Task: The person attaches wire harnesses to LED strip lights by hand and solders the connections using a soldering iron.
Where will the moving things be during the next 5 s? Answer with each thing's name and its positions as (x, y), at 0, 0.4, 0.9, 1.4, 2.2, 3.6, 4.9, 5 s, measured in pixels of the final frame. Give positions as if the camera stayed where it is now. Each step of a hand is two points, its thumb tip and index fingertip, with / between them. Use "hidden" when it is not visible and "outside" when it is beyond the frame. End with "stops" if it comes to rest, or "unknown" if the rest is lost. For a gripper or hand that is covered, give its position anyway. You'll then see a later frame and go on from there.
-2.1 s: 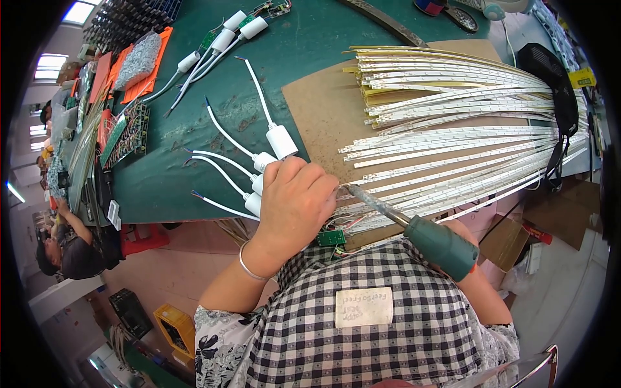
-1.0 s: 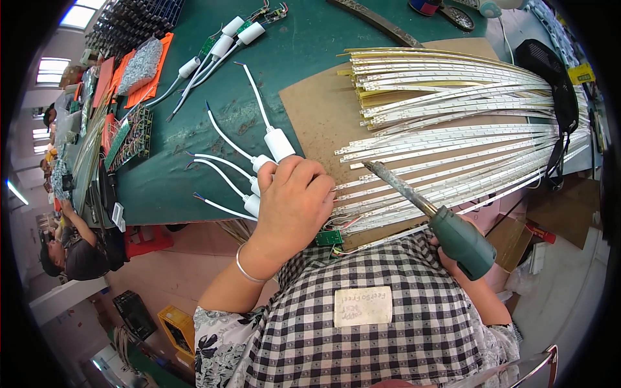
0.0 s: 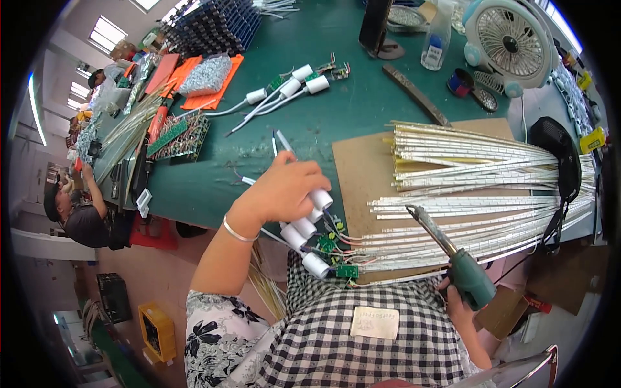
green soldering gun: (470, 277) (472, 271) (478, 271) (464, 234) (435, 209) (408, 226) (458, 295) (457, 297)
wire harness with white cap and green circuit board: (317, 84) (322, 81) (342, 105) (331, 192) (338, 200) (340, 212) (333, 194) (332, 194)
left hand: (301, 199)/(321, 191) (331, 101)/(324, 90) (350, 115)/(349, 108) (348, 225)/(357, 214) (362, 245)/(367, 238) (372, 254)/(375, 251) (369, 230)/(376, 228) (369, 230)/(376, 229)
right hand: (448, 284)/(454, 265) (451, 281)/(456, 265) (456, 279)/(460, 262) (444, 255)/(438, 239) (406, 244)/(407, 226) (384, 256)/(387, 240) (435, 302)/(439, 287) (435, 301)/(440, 282)

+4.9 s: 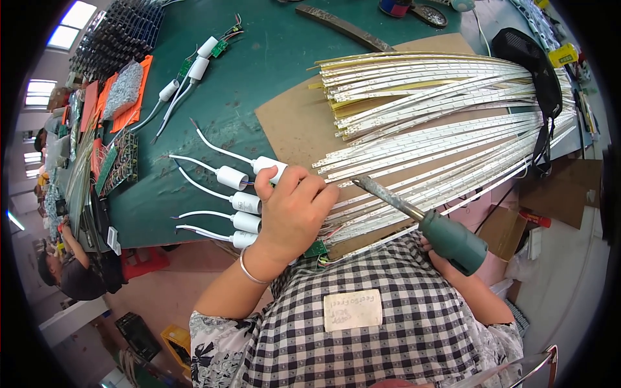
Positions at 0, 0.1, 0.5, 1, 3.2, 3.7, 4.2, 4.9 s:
green soldering gun: (450, 241) (449, 245) (440, 242) (435, 242) (440, 242) (436, 239) (437, 237) (460, 155)
right hand: (426, 252)/(427, 235) (425, 254)/(426, 230) (418, 258)/(421, 224) (414, 258)/(420, 227) (422, 257)/(426, 227) (418, 254)/(420, 231) (421, 250)/(421, 228) (447, 190)/(436, 142)

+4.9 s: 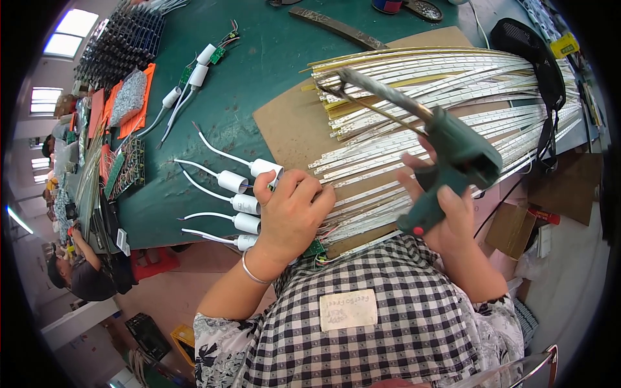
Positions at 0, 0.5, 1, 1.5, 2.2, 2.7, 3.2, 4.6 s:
green soldering gun: (458, 151) (427, 137) (426, 136) (425, 135) hidden hidden hidden (439, 248)
left hand: (319, 198)/(328, 193) (318, 198)/(326, 193) (320, 194)/(327, 188) (321, 198)/(325, 196) (322, 203)/(324, 196) (326, 194)/(327, 193) (325, 190)/(326, 191) (328, 188)/(328, 188)
right hand: (444, 188)/(434, 139) (412, 172)/(407, 129) unknown

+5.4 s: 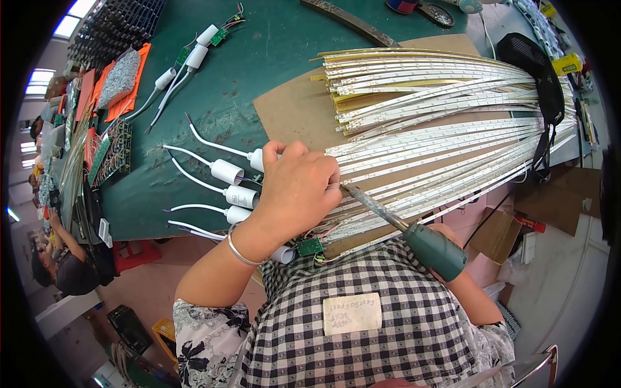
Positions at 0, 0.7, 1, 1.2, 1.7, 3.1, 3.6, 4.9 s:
green soldering gun: (434, 250) (446, 248) (446, 247) (447, 246) (458, 236) (432, 157) (429, 154) (432, 149)
left hand: (327, 185)/(327, 185) (326, 186)/(326, 187) (325, 186)/(325, 187) (325, 187)/(327, 187) (323, 189)/(326, 189) (316, 200)/(326, 191) (320, 198)/(328, 190) (322, 190)/(327, 186)
right hand: (411, 257)/(423, 230) (423, 242)/(424, 222) (424, 240)/(425, 222) (433, 238)/(424, 222) (425, 234)/(428, 214) (413, 191)/(403, 143) (409, 188)/(403, 142) (414, 182)/(411, 138)

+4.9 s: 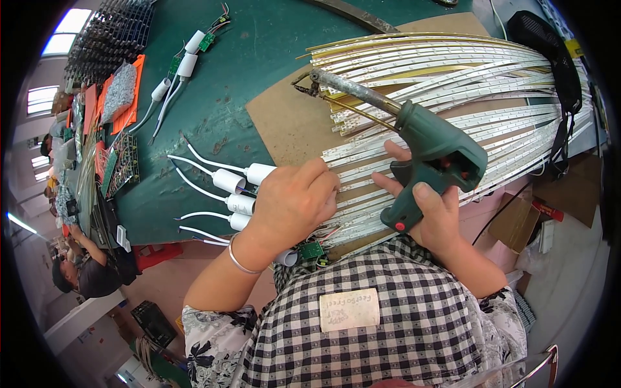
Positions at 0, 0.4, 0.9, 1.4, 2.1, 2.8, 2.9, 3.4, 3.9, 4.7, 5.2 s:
green soldering gun: (439, 146) (438, 146) (438, 145) (438, 144) (436, 141) (435, 141) (436, 142) (445, 146) (455, 150) (452, 252) (448, 251)
left hand: (325, 191)/(329, 187) (326, 195)/(330, 188) (326, 193)/(331, 186) (324, 196)/(329, 189) (315, 200)/(326, 192) (321, 197)/(330, 191) (323, 197)/(331, 191) (321, 200)/(332, 194) (324, 204)/(334, 194) stops

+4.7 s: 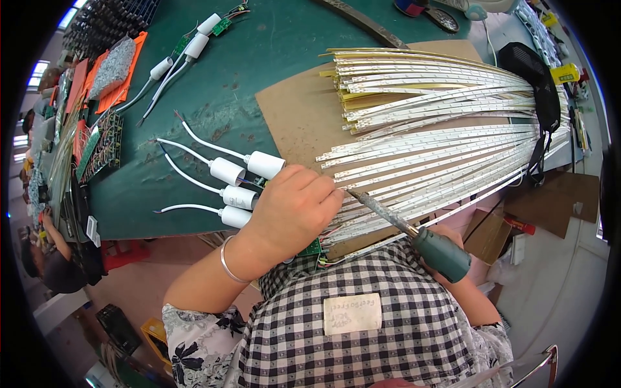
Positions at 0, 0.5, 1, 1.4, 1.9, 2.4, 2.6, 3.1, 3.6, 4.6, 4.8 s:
green soldering gun: (441, 253) (437, 252) (444, 254) (437, 251) (531, 204) (532, 64) (534, 65) (502, 152) stops
right hand: (413, 271)/(420, 237) (413, 264)/(419, 240) (421, 275)/(426, 231) (414, 265)/(420, 234) (512, 203)/(507, 176) (515, 64)/(514, 64) (515, 65)/(514, 65) (497, 163)/(485, 140) (496, 166)/(481, 144) stops

